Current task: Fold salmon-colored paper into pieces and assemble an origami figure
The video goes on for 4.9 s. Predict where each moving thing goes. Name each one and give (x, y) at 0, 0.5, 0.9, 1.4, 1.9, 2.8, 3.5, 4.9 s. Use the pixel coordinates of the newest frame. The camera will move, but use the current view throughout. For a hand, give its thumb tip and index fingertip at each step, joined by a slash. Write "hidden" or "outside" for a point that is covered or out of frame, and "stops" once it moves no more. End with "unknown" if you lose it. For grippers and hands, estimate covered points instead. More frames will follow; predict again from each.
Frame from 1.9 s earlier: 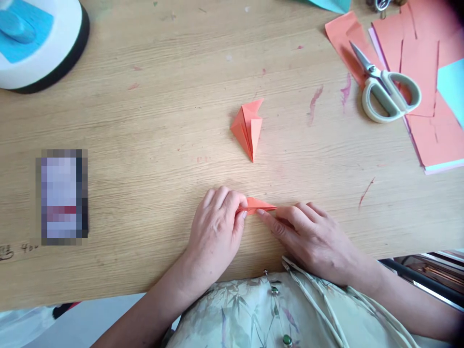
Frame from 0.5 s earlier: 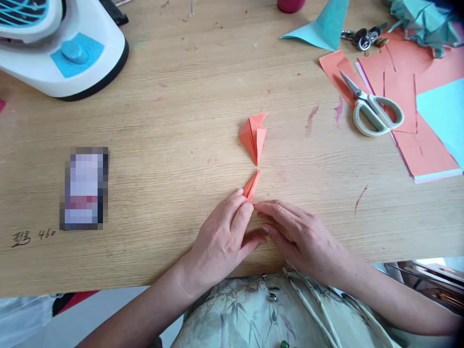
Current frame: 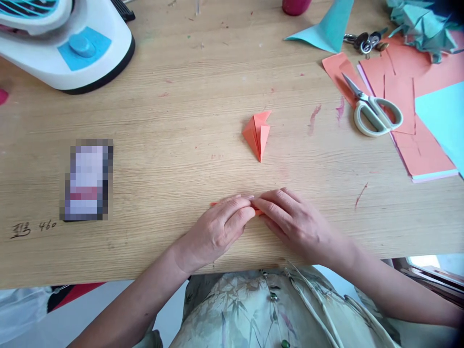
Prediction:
slender folded salmon paper piece: (256, 210) (253, 209) (250, 209) (247, 211) (245, 213) stops
left hand: (245, 219)/(257, 214) (246, 221)/(257, 217) (238, 224)/(249, 216) (232, 220)/(237, 223) (232, 221)/(239, 221) (232, 218)/(235, 221) (219, 215)/(224, 219) (222, 215)/(222, 219)
right hand: (263, 217)/(250, 205) (266, 218)/(256, 211) (259, 222)/(253, 221) (259, 216)/(253, 218) (259, 221)/(250, 218) (248, 218)/(248, 218) (250, 217)/(250, 219) (247, 214)/(252, 218)

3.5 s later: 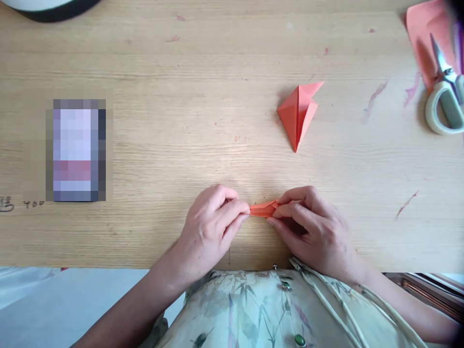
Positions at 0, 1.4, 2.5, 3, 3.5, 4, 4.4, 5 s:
slender folded salmon paper piece: (269, 209) (269, 208) (269, 208) (274, 209) (279, 210) stops
left hand: (240, 210)/(246, 215) (243, 210)/(243, 214) (238, 209)/(237, 214) (252, 228)/(267, 207) (257, 237)/(265, 209) (257, 238)/(266, 210) (258, 241)/(266, 210) (260, 246)/(269, 212)
right hand: (276, 216)/(276, 218) (273, 212)/(279, 217) (276, 211)/(276, 209) (274, 210)/(276, 208) (294, 221)/(290, 216) (302, 237)/(279, 222) (303, 236)/(279, 221) (309, 231)/(284, 216)

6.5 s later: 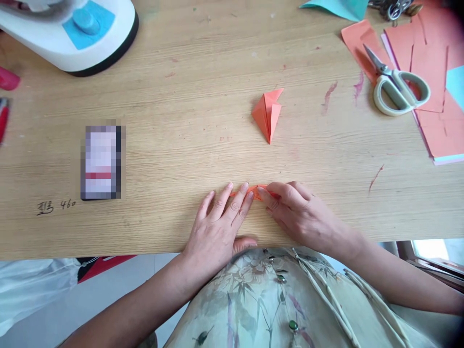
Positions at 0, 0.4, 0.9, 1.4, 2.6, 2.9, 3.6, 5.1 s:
slender folded salmon paper piece: (258, 191) (254, 192) (255, 192) (252, 193) (246, 194) (246, 194) (253, 189) (263, 183)
left hand: (261, 244)/(252, 195) (264, 252)/(251, 193) (265, 255)/(250, 193) (256, 248)/(240, 194) (256, 243)/(239, 191) (251, 236)/(236, 190) (258, 237)/(244, 192) (261, 188)/(255, 191)
right hand: (273, 209)/(260, 200) (257, 224)/(255, 191) (252, 232)/(252, 194) (255, 226)/(252, 193) (255, 222)/(251, 192) (254, 223)/(251, 192) (250, 220)/(248, 195) (280, 181)/(272, 174)

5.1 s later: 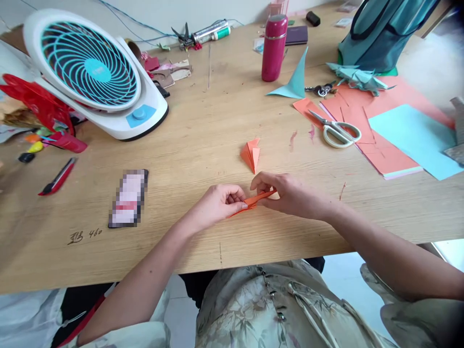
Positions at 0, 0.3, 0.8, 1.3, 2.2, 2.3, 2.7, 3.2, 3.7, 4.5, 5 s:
slender folded salmon paper piece: (251, 202) (255, 189) (230, 158) (219, 131) (215, 129) stops
white-handled scissors: (334, 130) (334, 130) (328, 127) (335, 122) (260, 183) stops
left hand: (249, 206)/(245, 209) (260, 194)/(255, 189) (236, 158)/(230, 163) (224, 128)/(221, 136) (220, 121)/(219, 132) (220, 123)/(219, 133) stops
right hand: (264, 200)/(256, 194) (257, 183)/(250, 159) (327, 136)/(334, 129) (336, 132)/(340, 128) (249, 186)/(256, 203) (250, 187)/(259, 203) (250, 189)/(262, 204) (250, 188)/(263, 204) (251, 186)/(266, 204) stops

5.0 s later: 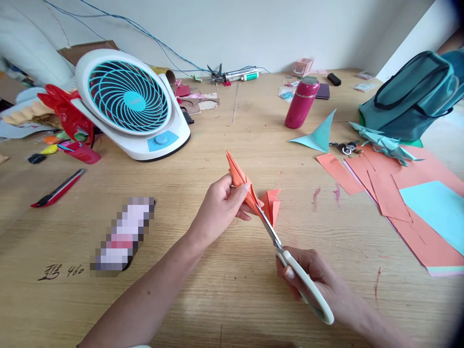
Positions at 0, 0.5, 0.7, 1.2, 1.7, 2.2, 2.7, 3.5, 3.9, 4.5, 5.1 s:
slender folded salmon paper piece: (244, 186) (246, 188) (248, 190) (248, 192) (250, 194) stops
left hand: (253, 183)/(249, 191) (255, 185)/(252, 193) (256, 188)/(255, 195) (258, 192)/(256, 198) (259, 194)/(257, 200) (262, 194)/(260, 201) stops

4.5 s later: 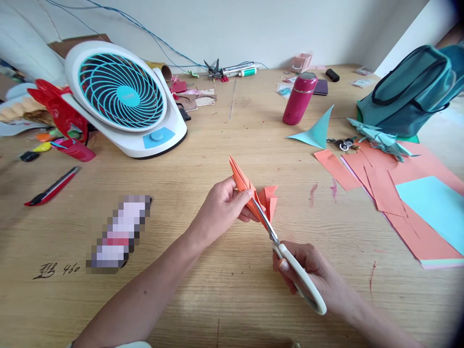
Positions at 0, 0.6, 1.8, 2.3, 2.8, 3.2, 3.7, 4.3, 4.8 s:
slender folded salmon paper piece: (248, 190) (249, 191) (255, 192) (261, 209) (233, 205) (250, 224) (261, 240) (257, 234) (266, 242)
white-handled scissors: (285, 254) (284, 254) (292, 263) (320, 297) (334, 256) (364, 200) (363, 206) stops
left hand: (258, 189)/(254, 197) (259, 189)/(255, 197) (267, 194)/(258, 199) (276, 213)/(262, 211) (250, 211)/(231, 206) (259, 223)/(250, 223) (267, 248)/(263, 248) (262, 243)/(259, 248) (268, 249)/(267, 250)
right hand: (275, 260)/(288, 281) (271, 261)/(288, 277) (269, 269)/(293, 278) (288, 306)/(311, 304) (327, 262)/(337, 267) (358, 206)/(367, 206) (273, 242)/(271, 242) (258, 241)/(263, 242) (259, 245)/(270, 250)

